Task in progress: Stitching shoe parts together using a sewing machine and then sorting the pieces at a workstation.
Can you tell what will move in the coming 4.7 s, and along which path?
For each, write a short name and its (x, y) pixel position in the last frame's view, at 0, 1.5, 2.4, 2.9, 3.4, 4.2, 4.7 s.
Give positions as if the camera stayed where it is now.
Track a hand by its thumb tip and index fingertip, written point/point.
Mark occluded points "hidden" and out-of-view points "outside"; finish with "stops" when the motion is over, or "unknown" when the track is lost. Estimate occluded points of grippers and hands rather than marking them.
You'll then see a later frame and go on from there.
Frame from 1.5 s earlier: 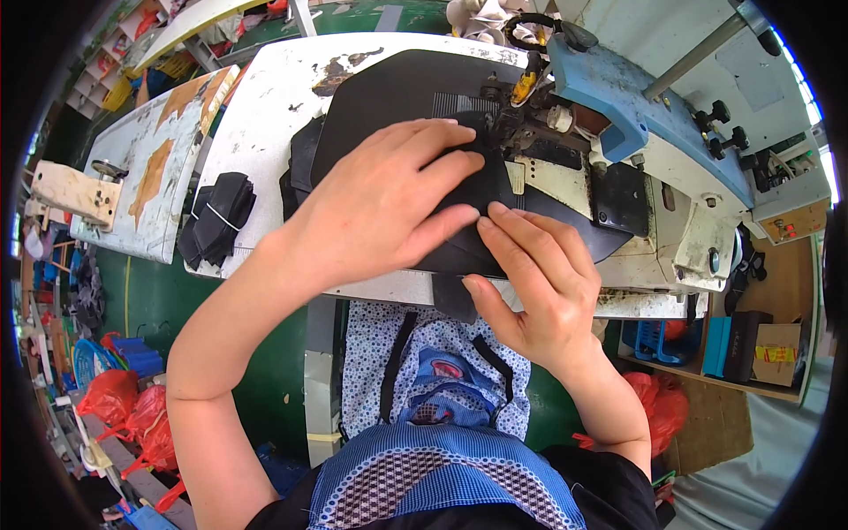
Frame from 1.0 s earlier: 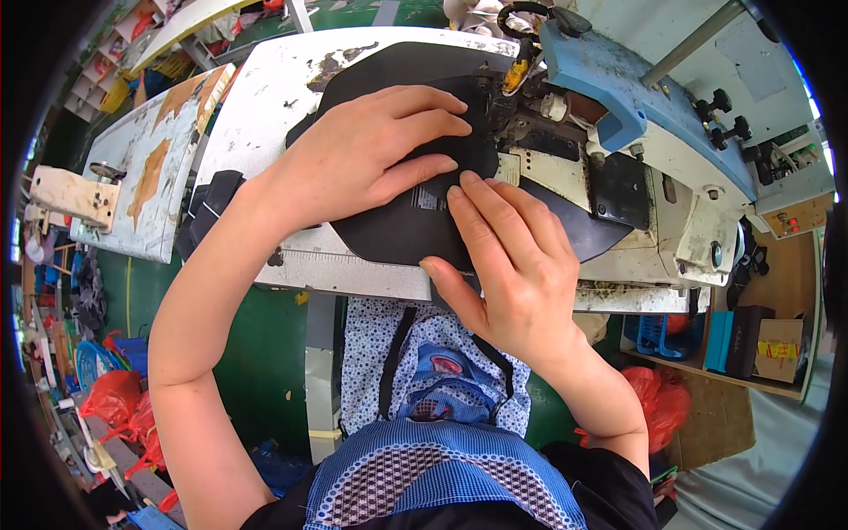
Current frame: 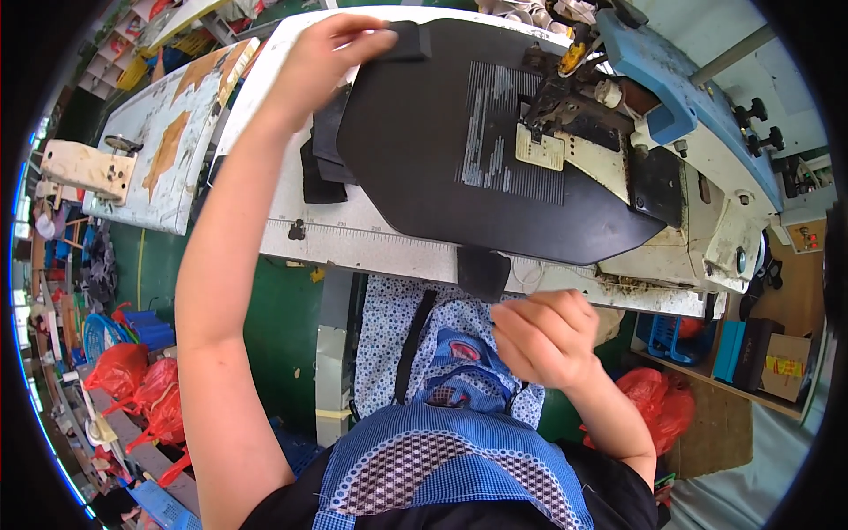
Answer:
black leather shoe piece: (484, 272) (527, 204) (515, 175) (499, 131) (482, 96) hidden hidden
black leather shoe piece: hidden (487, 270) (487, 270) hidden hidden (472, 266) (493, 196)
left hand: (387, 39)/(385, 29) (507, 187)/(518, 146) (489, 198)/(507, 148) (462, 136)/(492, 110) (463, 113)/(473, 84) (323, 134)/(323, 113) (425, 167)/(434, 114)
right hand: (497, 335)/(501, 308) (551, 250)/(548, 214) (514, 264)/(525, 216) (473, 246)/(495, 186) (457, 234)/(493, 159) (491, 295)/(486, 268) (543, 251)/(531, 211)

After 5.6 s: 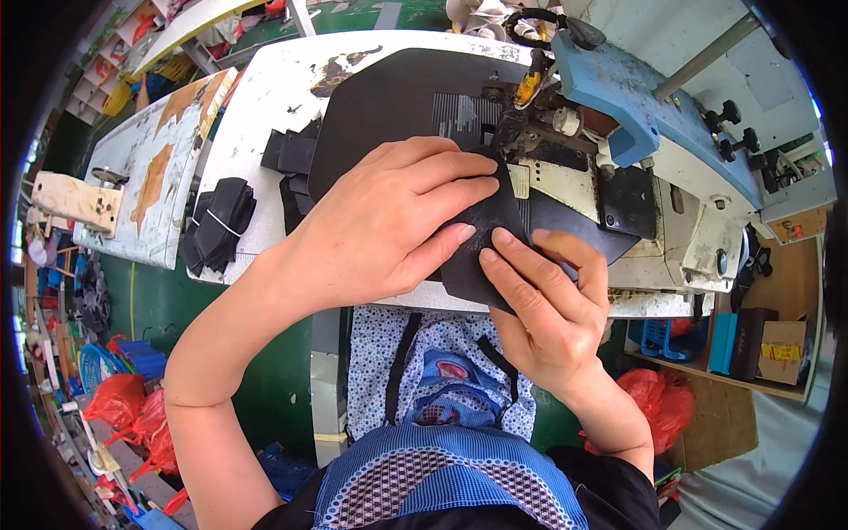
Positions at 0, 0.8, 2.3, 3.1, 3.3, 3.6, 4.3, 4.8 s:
black leather shoe piece: (485, 238) (470, 175) (287, 142) hidden hidden hidden hidden hidden
loose stack of black shoe pieces: (294, 172) (294, 172) (294, 172) (231, 188) (233, 194) (213, 217) (303, 389) (109, 290)
small angular black leather pieces: hidden hidden (360, 133) (360, 133) (360, 133) (360, 133) (360, 133) (284, 197)
left hand: (456, 231)/(488, 186) (449, 196)/(466, 146) (301, 141)/(289, 115) (315, 232)/(277, 200) (319, 236)/(291, 209) (314, 253)/(274, 225) (355, 416)/(365, 377) (181, 255)/(186, 226)
right hand: (510, 296)/(495, 257) (465, 274)/(478, 221) (410, 263)/(408, 237) (325, 187)/(353, 163) (319, 195)/(342, 176) (313, 223)/(318, 204) (381, 164)/(397, 133) (296, 186)/(297, 191)

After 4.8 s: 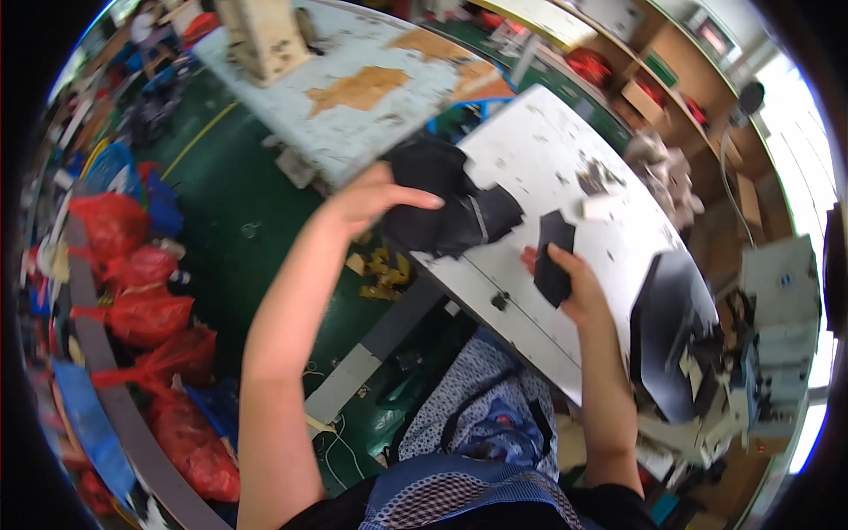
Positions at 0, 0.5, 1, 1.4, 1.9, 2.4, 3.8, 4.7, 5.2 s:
loose stack of black shoe pieces: (424, 185) (437, 309) (376, 395) (315, 374) (161, 315) (108, 263) (122, 76) (66, 138) (44, 187)
thick banded bundle of black pieces: (477, 217) (487, 241) (388, 314) (305, 318) (206, 270) (150, 247) (135, 78) (74, 146) (50, 198)
small angular black leather pieces: (554, 256) (519, 274) (422, 274) (342, 274) (253, 163) (223, 126) (210, 21) (155, 73) (96, 134)
left hand: (436, 206)/(445, 180) (453, 283)/(450, 233) (404, 367)/(394, 307) (320, 354)/(324, 320) (202, 316)/(224, 294) (138, 288)/(159, 275) (127, 91)/(132, 93) (71, 152)/(74, 152) (49, 198)/(49, 202)
right hand: (550, 247)/(540, 246) (515, 236)/(507, 220) (417, 291)/(409, 278) (350, 281)/(356, 271) (254, 165)/(280, 160) (237, 132)/(244, 131) (214, 23)/(217, 24) (157, 74)/(161, 73) (96, 136)/(98, 133)

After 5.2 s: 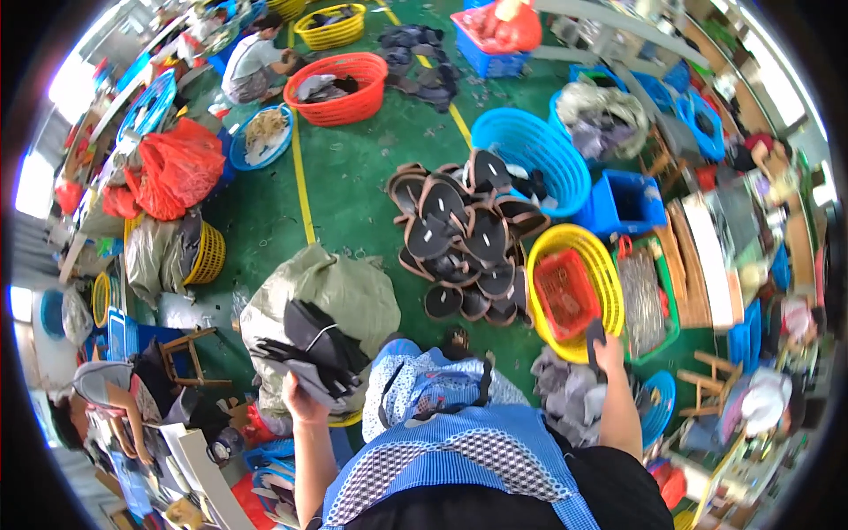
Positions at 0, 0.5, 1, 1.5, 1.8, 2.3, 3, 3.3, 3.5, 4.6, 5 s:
loose stack of black shoe pieces: (305, 368) (277, 179) (328, 63) (332, 23) (341, 1) outside outside outside outside outside outside
thick banded bundle of black pieces: (322, 335) (293, 157) (341, 54) (342, 20) outside outside outside outside outside outside outside
small angular black leather pieces: (596, 344) (538, 213) (509, 83) (484, 12) (527, 69) outside outside outside outside outside outside
left hand: (285, 375)/(297, 350) (258, 181)/(272, 175) (320, 58)/(329, 63) (322, 20)/(329, 23) outside/(337, 2) outside outside outside outside outside outside
right hand: (592, 342)/(603, 336) (538, 214)/(543, 212) (557, 205)/(561, 201) (485, 11)/(490, 11) (524, 67)/(530, 71) outside outside outside outside outside outside

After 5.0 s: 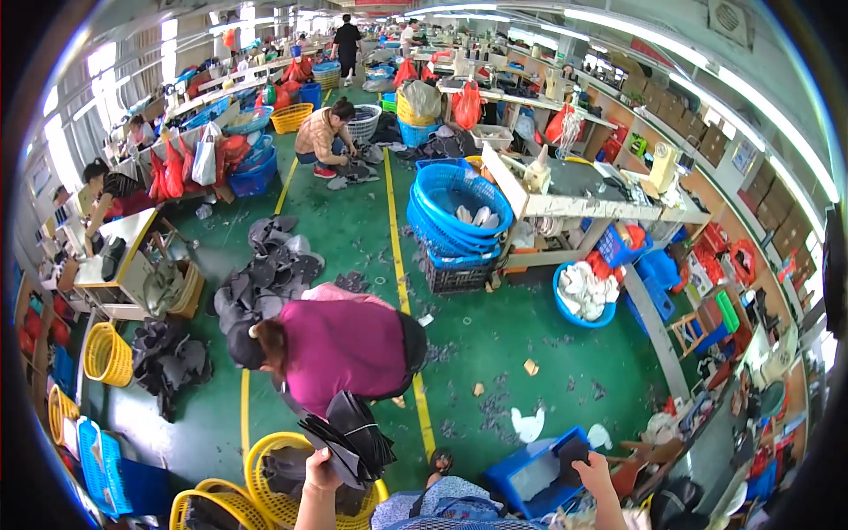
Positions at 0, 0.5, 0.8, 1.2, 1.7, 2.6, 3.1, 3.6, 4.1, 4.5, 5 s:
loose stack of black shoe pieces: (338, 448) (356, 352) (366, 269) (348, 246) (288, 188) (238, 157) (233, 115) (258, 108) (271, 97) (254, 100) (245, 102)
thick banded bundle of black pieces: (359, 427) (373, 323) (382, 242) (354, 222) (296, 174) (240, 148) (243, 108) (265, 101) (274, 90) (255, 94) (242, 98)
small angular black leather pieces: (572, 460) (538, 295) (549, 248) (490, 169) (395, 125) (313, 80) (287, 75) (314, 76) (318, 71) (301, 79) (283, 87)
left hand: (318, 452)/(334, 437) (348, 343)/(359, 331) (358, 255)/(364, 248) (339, 235)/(341, 227) (282, 176)/(285, 174) (234, 148)/(234, 149) (232, 107)/(236, 107) (254, 101)/(258, 102) (268, 90)/(270, 93) (253, 93)/(253, 96) (245, 95)/(242, 99)
right hand: (572, 463)/(571, 459) (542, 312)/(536, 312) (554, 267)/(549, 266) (499, 186)/(495, 186) (402, 144)/(399, 144) (317, 84)/(316, 85) (292, 86)/(292, 87) (321, 83)/(322, 83) (324, 74)/(325, 74) (318, 89)/(319, 89) (286, 91)/(285, 93)

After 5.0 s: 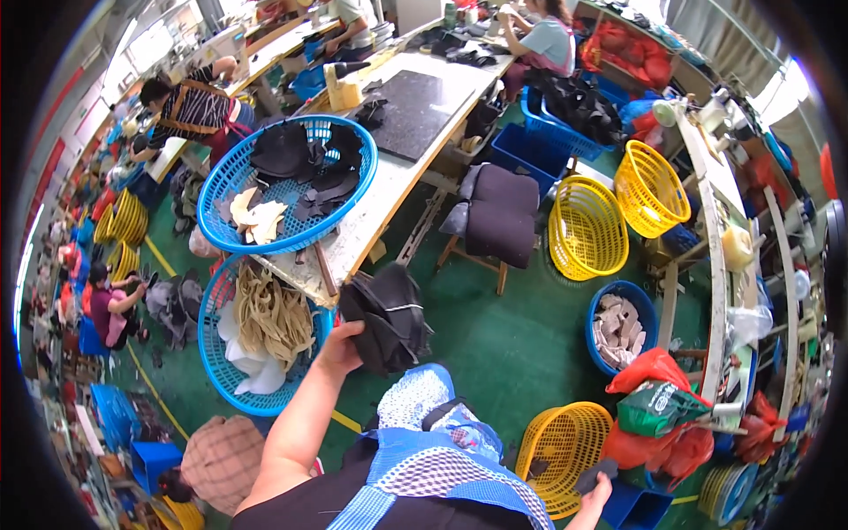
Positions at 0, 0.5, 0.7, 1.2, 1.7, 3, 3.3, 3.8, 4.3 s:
loose stack of black shoe pieces: (374, 325) (324, 213) (303, 201) (316, 177) (372, 98) (377, 114) (375, 101) stops
thick banded bundle of black pieces: (404, 309) (346, 183) (323, 173) (314, 158) (378, 89) (351, 117) stops
small angular black leather pieces: (596, 476) (579, 247) (531, 174) (419, 87) stops
small tied bundle of black pieces: (372, 110) (372, 110) (372, 110) (372, 110) (398, 93) (408, 79) (404, 78) (416, 71) (423, 92)
flat banded bundle of black pieces: hidden (373, 122) (373, 122) (373, 122) (373, 122) (373, 122) (373, 122) (404, 88) (405, 84)
left hand: (355, 325)/(378, 312) (305, 212)/(315, 195) (285, 204)/(287, 192) (295, 183)/(298, 173) (374, 91)/(367, 105) (378, 111)/(357, 116) (397, 98)/(382, 96) (414, 94)/(394, 86) (432, 101)/(427, 103)
right hand: (598, 474)/(599, 467) (579, 244)/(578, 239) (534, 175)/(530, 170) (423, 93)/(419, 79) (406, 100)/(397, 100) (416, 89)/(411, 85) (412, 88)/(407, 83) (426, 68)/(422, 72) (431, 97)/(423, 92)

